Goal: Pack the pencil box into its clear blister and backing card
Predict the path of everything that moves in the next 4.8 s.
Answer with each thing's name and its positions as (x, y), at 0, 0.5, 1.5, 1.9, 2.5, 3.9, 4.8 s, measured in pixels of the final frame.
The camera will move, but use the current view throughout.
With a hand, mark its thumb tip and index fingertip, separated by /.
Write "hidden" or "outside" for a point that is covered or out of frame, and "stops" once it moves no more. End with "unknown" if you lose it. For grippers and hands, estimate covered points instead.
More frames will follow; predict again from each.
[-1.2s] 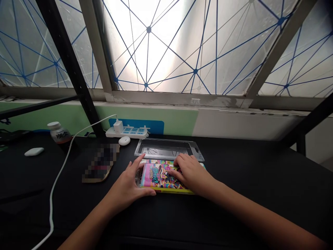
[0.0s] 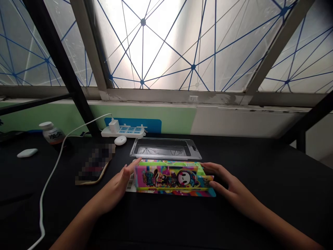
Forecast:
colorful cartoon pencil box: (173, 177) (174, 158) (166, 148) (158, 146) (156, 151) (155, 154) (153, 154)
clear plastic blister: (165, 149) (165, 149) (167, 147) (159, 146) (157, 150) stops
printed cartoon backing card: (172, 185) (172, 185) (170, 172) (176, 178) (202, 170) (216, 151) (215, 155)
left hand: (131, 167)/(140, 158) (155, 166)/(140, 138) (165, 147)/(161, 132) (158, 146)/(153, 137) (157, 149)/(156, 146) (161, 155)/(161, 146) (161, 156)/(162, 146)
right hand: (209, 182)/(202, 164) (203, 170)/(203, 150) (172, 191)/(165, 169) (176, 180)/(175, 170) (194, 155)/(201, 157) (206, 160)/(185, 152) (203, 167)/(183, 152)

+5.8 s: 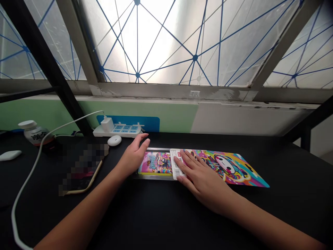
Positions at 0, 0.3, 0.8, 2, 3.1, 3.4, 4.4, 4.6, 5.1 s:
colorful cartoon pencil box: (171, 165) (169, 163) hidden hidden (170, 159) (174, 162) (174, 159) (171, 159) (165, 158)
clear plastic blister: (171, 165) (169, 163) hidden hidden (175, 159) (178, 163) (177, 161) (174, 161) (168, 159)
printed cartoon backing card: (217, 167) (216, 167) (179, 163) (182, 164) (175, 168) (178, 173) (176, 155) (173, 158) (175, 159)
left hand: (149, 140)/(151, 136) (132, 130)/(144, 131) (125, 130)/(142, 132) (143, 149)/(141, 133) (148, 137)/(150, 140) (160, 171)/(162, 150) (159, 166)/(162, 158) (164, 176)/(165, 162) (164, 164)/(157, 143)
right hand: (178, 177)/(174, 158) (174, 177)/(172, 158) (135, 183)/(139, 157) (201, 150)/(198, 146) (208, 170)/(211, 169) (205, 178)/(202, 167) (204, 171)/(198, 157) (200, 175)/(192, 163) (168, 186)/(160, 157)

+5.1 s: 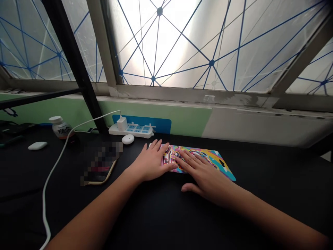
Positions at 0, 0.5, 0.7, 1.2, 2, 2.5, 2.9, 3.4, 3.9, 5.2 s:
colorful cartoon pencil box: (180, 160) (174, 158) (174, 158) (175, 163) (180, 156) (177, 154) (177, 155) (178, 154) (189, 176) (195, 189)
clear plastic blister: (182, 161) (176, 159) (176, 159) (177, 164) (185, 158) (182, 154) stops
printed cartoon backing card: (187, 162) (218, 164) (225, 168) (253, 182) (186, 186) (185, 183) stops
left hand: (177, 166)/(169, 145) (176, 164)/(168, 145) (184, 164)/(179, 145) (175, 166)/(170, 150) (177, 156)/(176, 147) (177, 155)/(173, 145) (181, 180)/(181, 148) (182, 168)/(180, 142) (166, 177)/(177, 168) (159, 191)/(155, 173)
right hand: (180, 188)/(173, 159) (214, 177)/(205, 165) (194, 180)/(188, 156) (220, 180)/(204, 163) (155, 200)/(144, 182) (181, 159)/(181, 162) (186, 157)/(186, 150) (186, 158)/(189, 147) (222, 185)/(207, 171) (232, 210)/(220, 180)

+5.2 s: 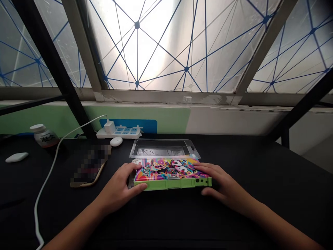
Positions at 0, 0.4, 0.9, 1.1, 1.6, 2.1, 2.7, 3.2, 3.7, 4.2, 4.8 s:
colorful cartoon pencil box: (172, 174) (169, 173) (169, 172) (168, 174) (167, 171) (168, 173) (168, 172) (169, 156) (162, 146) (162, 147) (151, 147)
clear plastic blister: (164, 149) (164, 149) (164, 149) (164, 149) (164, 149) (164, 149) (164, 149) (164, 149) (164, 149) (164, 146) (152, 146)
printed cartoon backing card: (169, 172) (169, 172) (169, 172) (169, 172) (169, 172) (169, 172) (169, 172) (169, 172) (169, 172) (170, 171) (179, 184)
left hand: (144, 181)/(142, 167) (145, 178)/(145, 173) (144, 179)/(142, 164) (144, 181)/(141, 162) (143, 187)/(137, 153) (134, 178)/(138, 161) (130, 174)/(137, 160) (151, 166)/(137, 141) (148, 149)/(141, 138) (163, 145)/(157, 136) (153, 147)/(148, 138)
right hand: (202, 188)/(195, 166) (193, 160)/(196, 164) (185, 161)/(196, 163) (174, 167)/(177, 160) (164, 162)/(166, 160) (199, 210)/(187, 188) (202, 174)/(195, 160) (199, 164)/(196, 150) (183, 151)/(179, 145) (169, 199)/(158, 173) (172, 170)/(176, 167)

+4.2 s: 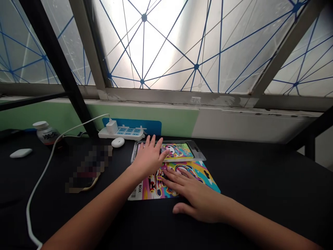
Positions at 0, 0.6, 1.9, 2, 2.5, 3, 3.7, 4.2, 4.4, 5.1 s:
colorful cartoon pencil box: (166, 151) (153, 151) (153, 163) (153, 162) (157, 163) (179, 170) (167, 169) hidden hidden hidden
clear plastic blister: (169, 152) (155, 151) (156, 163) (156, 162) (160, 164) (181, 169) (166, 168) hidden hidden hidden
printed cartoon backing card: (174, 181) (184, 196) (226, 176) (227, 175) (227, 175) (219, 178) (209, 178) (174, 170) (175, 170) (179, 171)
left hand: (168, 150)/(161, 139) (156, 151)/(151, 141) (162, 162)/(161, 149) (162, 163)/(161, 149) (165, 163)/(163, 150) (162, 145)/(167, 143) (133, 131)/(146, 136) (139, 135)/(145, 137) (142, 150)/(146, 136) (146, 148)/(148, 141)
right hand: (172, 217)/(160, 182) (176, 180)/(180, 175) (196, 157)/(199, 160) (197, 157)/(200, 159) (196, 157)/(200, 158) (190, 159)/(192, 160) (184, 166)/(184, 153) (151, 160)/(154, 148) (181, 164)/(181, 151) (199, 163)/(199, 162)

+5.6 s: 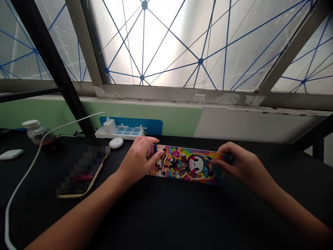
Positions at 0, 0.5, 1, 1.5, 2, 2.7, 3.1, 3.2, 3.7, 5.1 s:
colorful cartoon pencil box: hidden (178, 163) (179, 167) (179, 162) (178, 166) hidden hidden hidden (160, 163) (165, 153)
clear plastic blister: hidden (181, 164) (183, 168) (182, 162) (181, 167) hidden hidden hidden (160, 165) (168, 153)
printed cartoon backing card: (183, 165) (182, 173) (183, 180) (182, 156) (182, 161) (176, 164) (191, 165) (195, 165) (206, 166) (217, 212)
left hand: (161, 150)/(161, 144) (165, 173)/(165, 170) (166, 178)/(165, 154) (170, 180)/(174, 148) (163, 171)/(162, 159) (174, 184)/(168, 154) (173, 179)/(164, 149) (173, 179)/(164, 149) unknown
right hand: (211, 159)/(219, 158) (214, 175)/(220, 175) (203, 184)/(199, 173) (203, 170)/(204, 144) (203, 173)/(207, 162) (185, 189)/(176, 164) (202, 184)/(192, 167) (207, 179)/(198, 169) (189, 190)/(180, 166) (177, 225)/(159, 199)

